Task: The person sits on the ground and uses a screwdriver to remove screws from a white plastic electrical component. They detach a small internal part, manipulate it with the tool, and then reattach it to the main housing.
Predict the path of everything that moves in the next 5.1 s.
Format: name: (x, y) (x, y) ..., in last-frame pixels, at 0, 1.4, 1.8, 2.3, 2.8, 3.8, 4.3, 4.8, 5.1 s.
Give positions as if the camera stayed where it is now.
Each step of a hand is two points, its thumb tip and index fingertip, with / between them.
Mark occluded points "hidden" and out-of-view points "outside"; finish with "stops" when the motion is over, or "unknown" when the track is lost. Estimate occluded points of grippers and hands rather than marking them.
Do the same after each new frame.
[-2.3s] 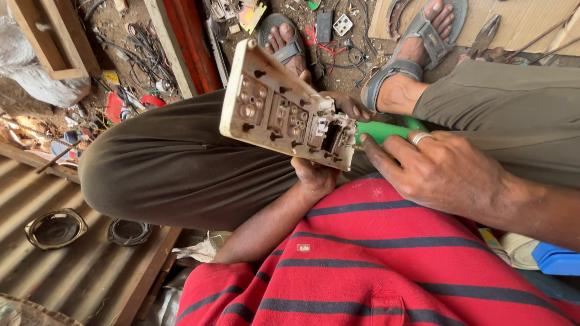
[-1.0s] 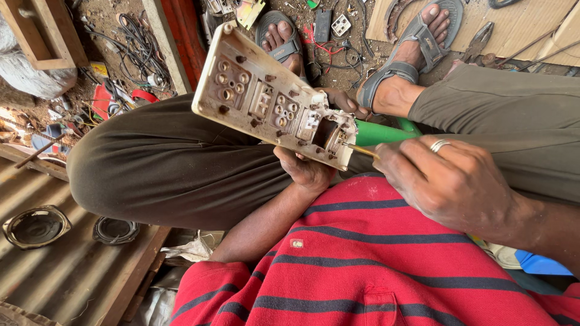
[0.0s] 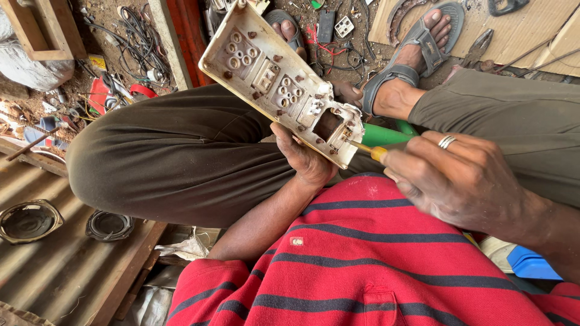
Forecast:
white plastic switchboard panel: (281, 87) (285, 84) (287, 82) (286, 83) (301, 78) (289, 80) (280, 86) (263, 89) (227, 101)
yellow-handled screwdriver: (377, 153) (385, 150) (386, 150) (394, 152) (380, 161) (427, 100) (440, 95) (453, 108) (442, 74)
left hand: (271, 129)/(318, 89) (274, 126)/(318, 81) (276, 124)/(323, 82) (274, 121)/(328, 85) (284, 114)/(342, 85) (268, 108)/(323, 74) (258, 109)/(314, 78) (245, 117)/(297, 79) (199, 126)/(239, 65)
right hand: (389, 177)/(391, 156) (395, 170)/(396, 142) (391, 178)/(389, 138) (397, 172)/(401, 148) (383, 165)/(363, 141) (407, 117)/(397, 107) (404, 94)/(406, 90) (406, 98)/(430, 85) (405, 64)/(416, 58)

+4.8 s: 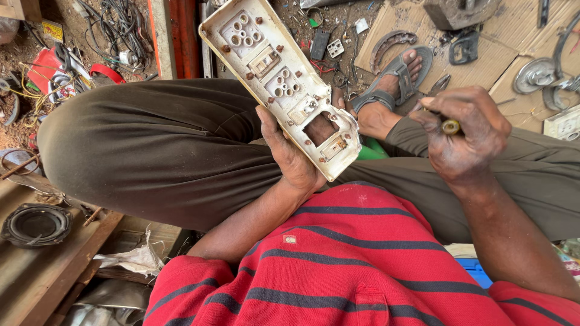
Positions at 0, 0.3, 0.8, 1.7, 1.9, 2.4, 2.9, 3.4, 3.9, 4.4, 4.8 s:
white plastic switchboard panel: (279, 86) (248, 90) outside (194, 53) (275, 71) (329, 73) (352, 54) (343, 62) (339, 64) outside (338, 44)
yellow-handled screwdriver: (450, 127) (444, 97) outside (342, 112) (388, 153) (428, 147) (459, 85) (462, 72) (449, 75) (457, 46) (392, 82)
small rectangular fuse piece: hidden hidden hidden hidden (312, 146) (331, 154) hidden hidden hidden (317, 130) (316, 133)
left hand: (256, 111)/(313, 82) (209, 113)/(268, 57) outside (149, 80)/(219, 37) (227, 78)/(314, 50) (256, 71)/(360, 65) (319, 83)/(334, 91) (340, 95)/(339, 94) (336, 97)/(336, 94) (289, 77)/(337, 57) (277, 78)/(335, 44)
right hand: (411, 114)/(433, 105) (414, 84)/(423, 81) outside (303, 149)/(287, 117) (351, 144)/(356, 116) (389, 140)/(399, 109) (422, 80)/(435, 60) (443, 70)/(431, 74) (435, 75)/(418, 72) (428, 33)/(435, 33) (369, 82)/(372, 64)

